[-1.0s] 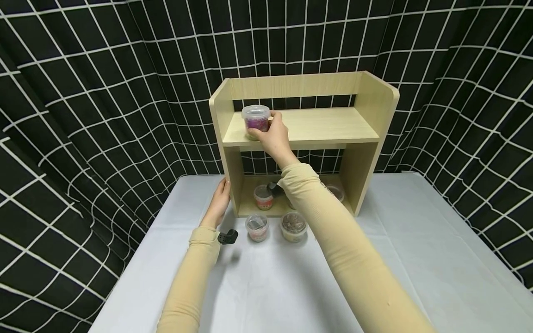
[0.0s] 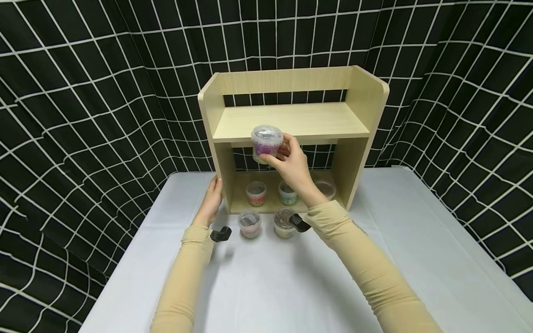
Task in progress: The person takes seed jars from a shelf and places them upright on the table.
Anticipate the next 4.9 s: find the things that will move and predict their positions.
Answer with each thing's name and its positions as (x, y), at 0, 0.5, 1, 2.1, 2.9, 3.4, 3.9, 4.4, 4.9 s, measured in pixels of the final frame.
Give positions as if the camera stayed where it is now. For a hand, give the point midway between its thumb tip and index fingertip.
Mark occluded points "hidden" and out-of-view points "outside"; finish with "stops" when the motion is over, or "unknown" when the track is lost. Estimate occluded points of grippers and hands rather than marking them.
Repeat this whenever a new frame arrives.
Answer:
clear seed jar with purple label: (267, 143) (294, 166) (319, 185) (324, 213) (321, 219) (321, 220) stops
right hand: (274, 145) (302, 166) (329, 186) (328, 216) (327, 222) (327, 224) (328, 226) (330, 225) (334, 217)

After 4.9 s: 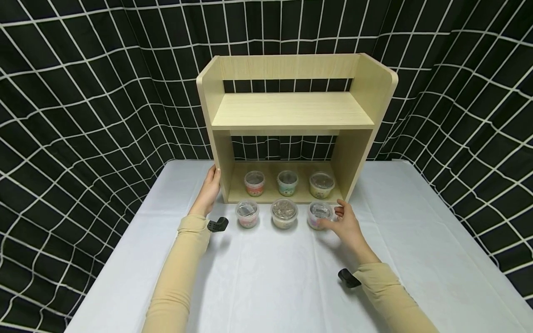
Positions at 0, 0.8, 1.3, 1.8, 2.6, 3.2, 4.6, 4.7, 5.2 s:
right hand: (333, 210) (346, 179) (345, 174) (341, 172) (334, 175) (331, 183) stops

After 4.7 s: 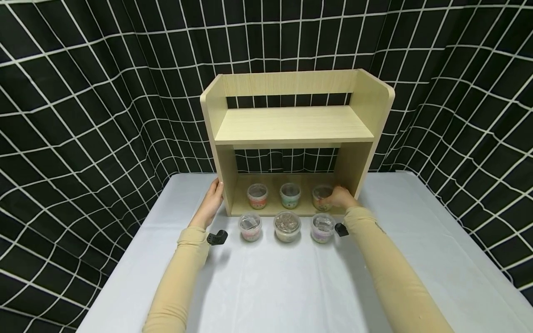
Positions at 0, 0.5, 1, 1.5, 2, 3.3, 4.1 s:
wide clear seed jar with yellow label: (323, 197) (324, 198) (324, 198) (325, 197) (328, 193) (304, 203) (276, 225)
right hand: (332, 197) (333, 197) (332, 197) (333, 194) (337, 188) (314, 199) (284, 221)

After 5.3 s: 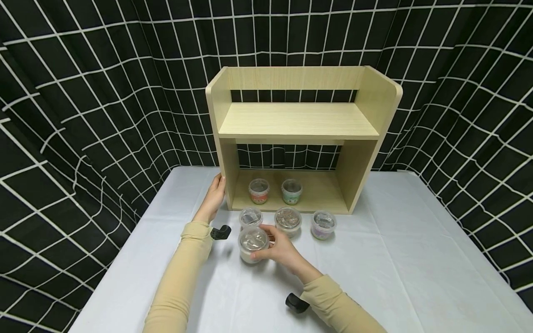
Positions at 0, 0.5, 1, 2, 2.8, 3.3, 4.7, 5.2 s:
right hand: (260, 240) (259, 241) (257, 242) (257, 244) (257, 245) (264, 241) (294, 192) (296, 188)

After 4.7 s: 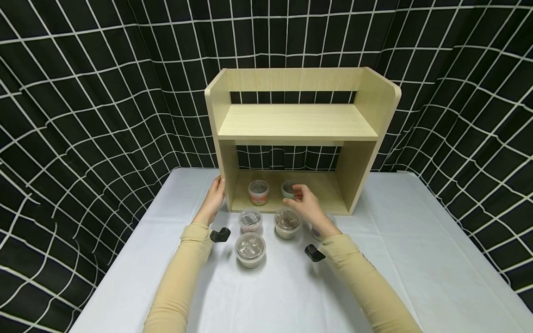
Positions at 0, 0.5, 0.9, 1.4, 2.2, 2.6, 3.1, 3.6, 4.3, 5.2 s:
clear seed jar with teal label: (290, 191) (290, 191) (290, 191) (292, 193) (292, 193) (292, 193) (291, 193) (292, 193) (292, 187) (299, 185)
right hand: (294, 194) (296, 189) (301, 187) (302, 187) (301, 192) (299, 193) (298, 193) (299, 193) (298, 186) (307, 184)

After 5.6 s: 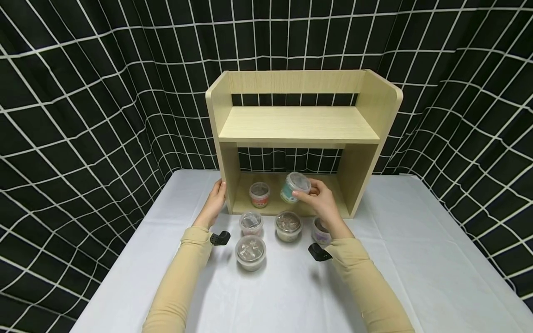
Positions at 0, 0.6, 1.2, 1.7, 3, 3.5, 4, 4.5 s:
clear seed jar with teal label: (296, 188) (298, 192) (299, 208) (293, 225) (288, 252) stops
right hand: (306, 187) (307, 193) (310, 207) (303, 225) (297, 248) (297, 250) stops

